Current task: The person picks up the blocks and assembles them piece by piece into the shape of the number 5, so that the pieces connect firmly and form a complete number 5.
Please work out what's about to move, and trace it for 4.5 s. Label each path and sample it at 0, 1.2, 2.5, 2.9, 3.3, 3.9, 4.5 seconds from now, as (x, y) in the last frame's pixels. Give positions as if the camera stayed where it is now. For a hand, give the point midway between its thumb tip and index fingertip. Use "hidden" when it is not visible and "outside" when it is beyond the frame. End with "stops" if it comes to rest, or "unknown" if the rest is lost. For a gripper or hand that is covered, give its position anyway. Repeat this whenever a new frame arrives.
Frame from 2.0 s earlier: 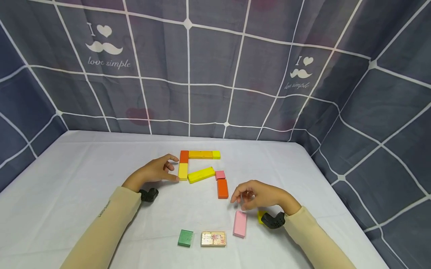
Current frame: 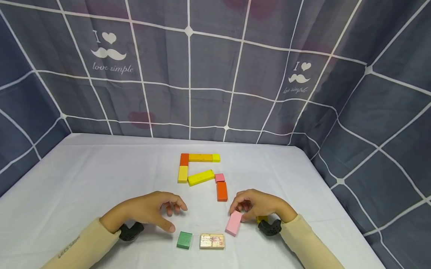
light pink rectangular block: (234, 223) (218, 215) (216, 211) stops
left hand: (177, 224) (182, 248) stops
right hand: (236, 220) (222, 216) (220, 212) stops

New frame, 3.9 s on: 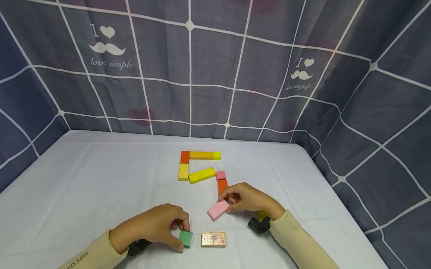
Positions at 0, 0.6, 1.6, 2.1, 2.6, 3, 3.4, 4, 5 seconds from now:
green square block: (186, 239) (185, 239) (182, 238) (180, 237) (174, 228) (170, 228) stops
wooden block with printed pattern: (213, 239) (213, 239) (214, 239) (213, 240) (213, 239) (209, 237) (202, 231) (196, 221) (196, 218)
left hand: (182, 246) (182, 246) (178, 246) (176, 243) (171, 234) (167, 234) stops
right hand: (222, 210) (221, 209) (217, 243) (217, 247) (217, 246) (213, 242) (206, 236) (200, 226) (200, 222)

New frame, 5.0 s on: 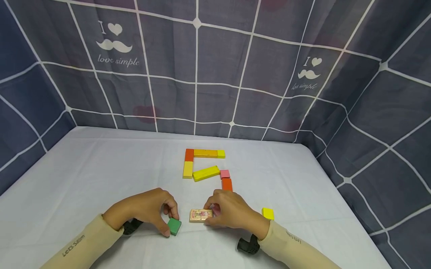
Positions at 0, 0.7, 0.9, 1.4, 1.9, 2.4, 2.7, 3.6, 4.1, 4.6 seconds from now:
green square block: (174, 226) (175, 223) (177, 221) (180, 216) (183, 214) stops
yellow square block: (268, 214) (268, 214) (268, 214) (268, 214) (268, 214) (268, 214) (268, 215) (269, 216) (262, 211) (249, 202)
left hand: (170, 232) (173, 229) (174, 227) (177, 222) (180, 221) (181, 221) (181, 222) (177, 220) stops
right hand: (204, 220) (211, 215) (219, 211) (242, 208) (254, 206) (262, 210) (265, 215) (271, 221) (264, 215) (251, 207)

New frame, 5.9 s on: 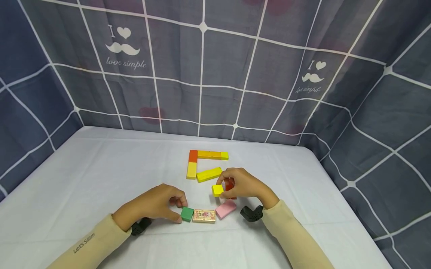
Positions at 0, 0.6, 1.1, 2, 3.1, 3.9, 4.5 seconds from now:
yellow square block: (218, 191) (207, 193) (203, 195) stops
right hand: (219, 194) (206, 197) (202, 199) (212, 191) (232, 207) unknown

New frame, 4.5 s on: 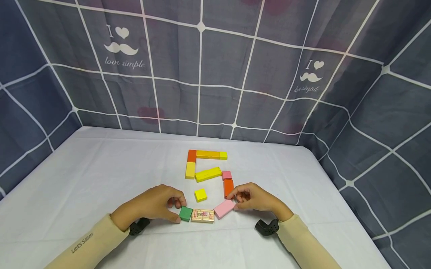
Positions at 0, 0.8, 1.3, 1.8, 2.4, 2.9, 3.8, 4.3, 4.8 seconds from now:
yellow square block: (201, 195) (201, 195) (201, 195) (201, 194) (196, 194) (183, 194) (176, 202) (177, 204) hidden
left hand: (180, 219) (182, 206) (190, 199) (195, 200) (190, 200) (177, 200) (171, 207) (173, 209) unknown

